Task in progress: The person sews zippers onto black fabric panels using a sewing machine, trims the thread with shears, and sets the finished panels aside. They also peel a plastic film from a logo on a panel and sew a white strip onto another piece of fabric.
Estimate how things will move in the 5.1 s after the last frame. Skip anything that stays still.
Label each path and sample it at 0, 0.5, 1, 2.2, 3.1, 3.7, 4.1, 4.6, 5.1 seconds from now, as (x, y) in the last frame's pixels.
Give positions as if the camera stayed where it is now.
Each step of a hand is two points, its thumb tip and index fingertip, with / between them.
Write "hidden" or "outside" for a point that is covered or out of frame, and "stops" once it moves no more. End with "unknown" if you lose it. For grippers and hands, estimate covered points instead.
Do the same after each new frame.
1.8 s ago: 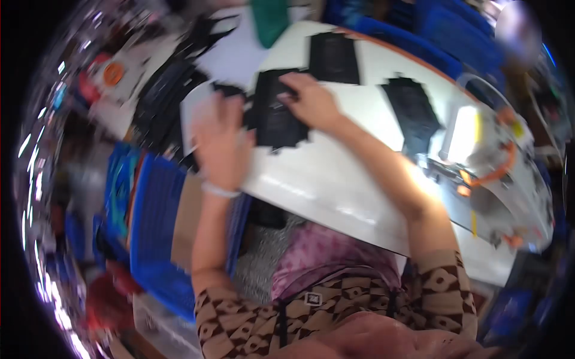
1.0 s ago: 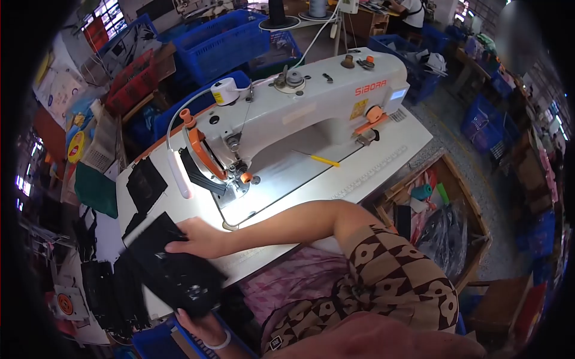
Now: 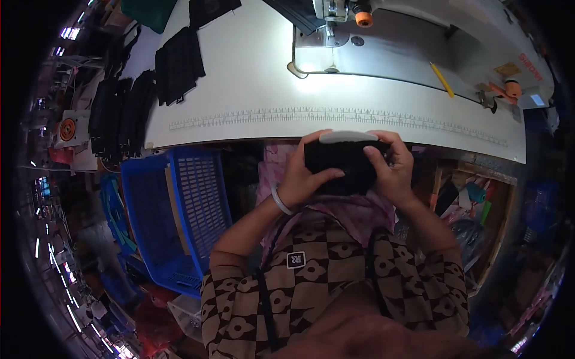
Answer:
black zippered logo panel with white backing: (343, 165) (348, 168) (342, 166) (345, 165) (338, 175) (336, 177) (344, 178) (344, 162) (319, 109)
small metal thread shears: hidden hidden hidden hidden (368, 180) (361, 195) (365, 178) (379, 145) (346, 86)
left hand: (339, 174)/(326, 129) (344, 190)/(322, 139) (332, 168)/(308, 129) (327, 162)/(313, 124) (319, 169)/(318, 161) (322, 172)/(320, 162) (328, 175)/(325, 168) (327, 152)/(325, 144) (310, 56)/(301, 48)
right hand: (364, 151)/(368, 134) (363, 151)/(366, 137) (360, 158)/(367, 141) (366, 141)/(376, 121) (359, 169)/(353, 158) (359, 171)/(358, 166) (360, 172)/(360, 166) (356, 149)/(355, 135) (338, 83)/(333, 65)

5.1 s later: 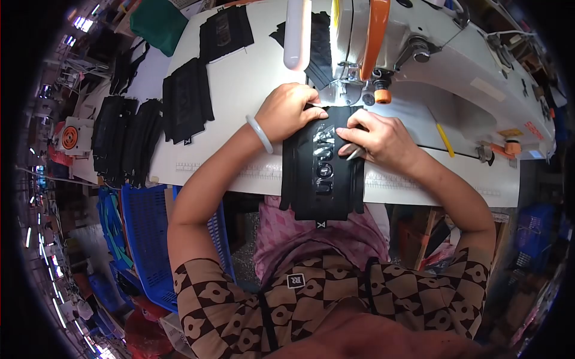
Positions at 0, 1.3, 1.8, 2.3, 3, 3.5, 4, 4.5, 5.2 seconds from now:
black zippered logo panel with white backing: (323, 162) (322, 146) (322, 143) (321, 115) (322, 106) (322, 106) (322, 106) (320, 107) (320, 69)
black zippered logo panel: (313, 47) (313, 47) (313, 47) (313, 47) (329, 16) (287, 13) (231, 34) (236, 27) (236, 27)
small metal thread shears: (354, 153) (360, 128) (364, 137) (364, 127) hidden hidden hidden (370, 168) (363, 125)
left hand: (321, 115)/(312, 104) (332, 134)/(342, 107) (333, 130)/(339, 109) (331, 95)/(330, 80) (321, 31)/(307, 22) (267, 18)/(261, 14) (229, 39)/(221, 28) (332, 158)/(338, 148) (327, 109)/(335, 101)
right hand: (346, 149)/(344, 132) (363, 116)/(352, 104) (368, 124)/(352, 114) (378, 120)/(353, 103) (402, 80)/(410, 72) (409, 70)/(416, 65) (395, 111)/(395, 103) (368, 154)/(358, 148) (375, 123)/(354, 102)

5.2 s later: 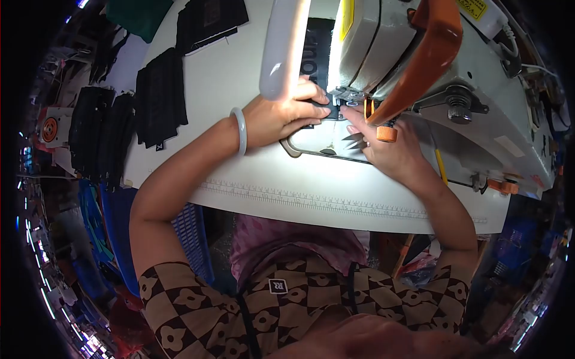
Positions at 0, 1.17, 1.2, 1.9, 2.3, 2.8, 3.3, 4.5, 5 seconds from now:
black zippered logo panel with white backing: (313, 70) (268, 119) (268, 119) (270, 109) (269, 79) (264, 81) (311, 165) (314, 101) (314, 55)
small metal thread shears: (355, 142) (359, 144) (358, 144) (356, 163) (355, 144) (358, 141) (361, 155) (358, 172) (359, 141)
left hand: (315, 124)/(325, 116) (316, 135)/(325, 121) (317, 136)/(327, 120) (314, 138)/(327, 128) (317, 110)/(325, 101) (318, 109)/(323, 98) (324, 137)/(332, 118) (322, 137)/(322, 103) (323, 90)/(330, 63)
right hand: (368, 140)/(347, 115) (376, 138)/(342, 112) (377, 137)/(341, 113) (363, 144)/(345, 134) (375, 142)/(341, 114) (371, 138)/(346, 109) (375, 138)/(344, 126) (363, 157)/(345, 149) (377, 141)/(349, 104)

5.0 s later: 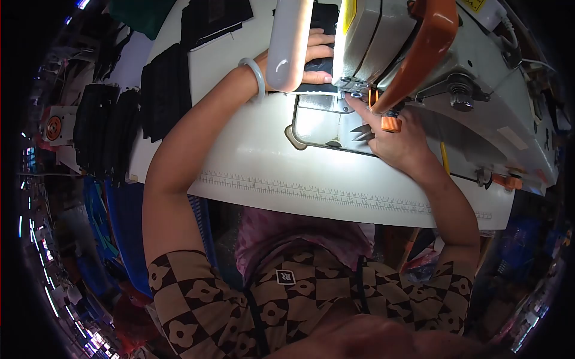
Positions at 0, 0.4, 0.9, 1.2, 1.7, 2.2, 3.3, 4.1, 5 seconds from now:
black zippered logo panel with white backing: (319, 49) (274, 100) (286, 111) (286, 80) (309, 52) (312, 33) (316, 44) stops
black zippered logo panel with white backing: (165, 92) (165, 92) (165, 92) (165, 92) (165, 92) (165, 92) (303, 181) (322, 233) (313, 176)
small metal thread shears: (364, 134) (365, 136) (364, 147) (365, 145) hidden hidden (361, 177) (354, 253) (352, 179)
left hand: (328, 83)/(334, 57) (310, 99)/(305, 77) (327, 124)/(331, 105) (324, 94)/(328, 78) (336, 64)/(342, 37) (329, 60)/(339, 42) (269, 183)/(253, 144) (306, 239)/(311, 234) (322, 131)/(325, 108)
right hand: (382, 134)/(354, 97) (380, 130)/(352, 103) (375, 137)/(350, 123) (375, 136)/(349, 119) unknown

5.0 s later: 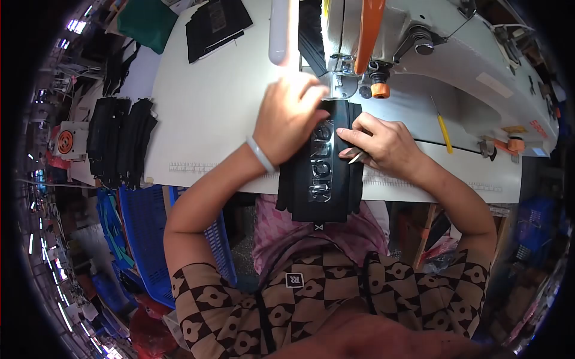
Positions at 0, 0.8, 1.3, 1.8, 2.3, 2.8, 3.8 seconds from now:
black zippered logo panel with white backing: (311, 45) (311, 45) (311, 45) (311, 45) (321, 17) (304, 5) (232, 15)
black zippered logo panel with white backing: (321, 162) (316, 151) (315, 143) (317, 116) (316, 106) stops
small metal thread shears: (357, 156) (357, 131) (360, 123) (363, 122) hidden hidden (370, 167)
left hand: (323, 114)/(324, 91) (327, 137)/(340, 105) (330, 126)/(337, 102) (327, 94)/(327, 79) (311, 18)/(297, 14) outside (327, 158)/(336, 144)
right hand: (349, 154)/(345, 135) (364, 117)/(354, 110) (368, 110)/(349, 100) (373, 110)/(348, 100) (378, 91)/(388, 90) (381, 76)/(388, 71) (367, 150)/(356, 143)

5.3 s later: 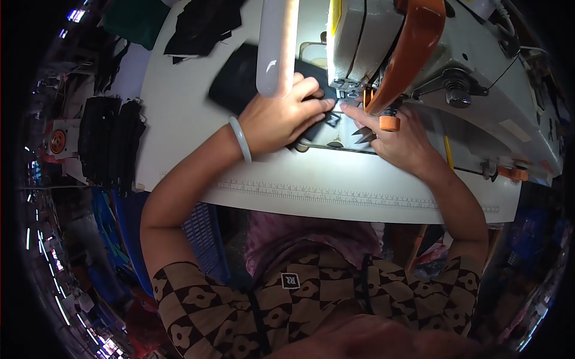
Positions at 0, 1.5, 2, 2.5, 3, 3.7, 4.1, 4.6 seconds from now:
black zippered logo panel with white backing: (271, 92) (268, 79) (299, 155) (311, 155) (315, 122) (312, 57) (297, 62) (276, 108)
small metal thread shears: (365, 136) (367, 133) (364, 137) (366, 143) (370, 159) (365, 137) (368, 132) (365, 152)
left hand: (321, 120)/(329, 107) (316, 101)/(327, 92) (321, 114)/(325, 103) (323, 136)/(328, 112) (329, 152)/(330, 116) (328, 85)/(323, 55) (316, 77)/(304, 50) (325, 124)/(326, 99)
right hand: (383, 129)/(346, 105) (377, 123)/(353, 101) (384, 129)/(347, 111) (382, 128)/(346, 115) (373, 143)/(353, 134) (385, 129)/(353, 108) (388, 133)/(356, 104) (378, 138)/(347, 125)

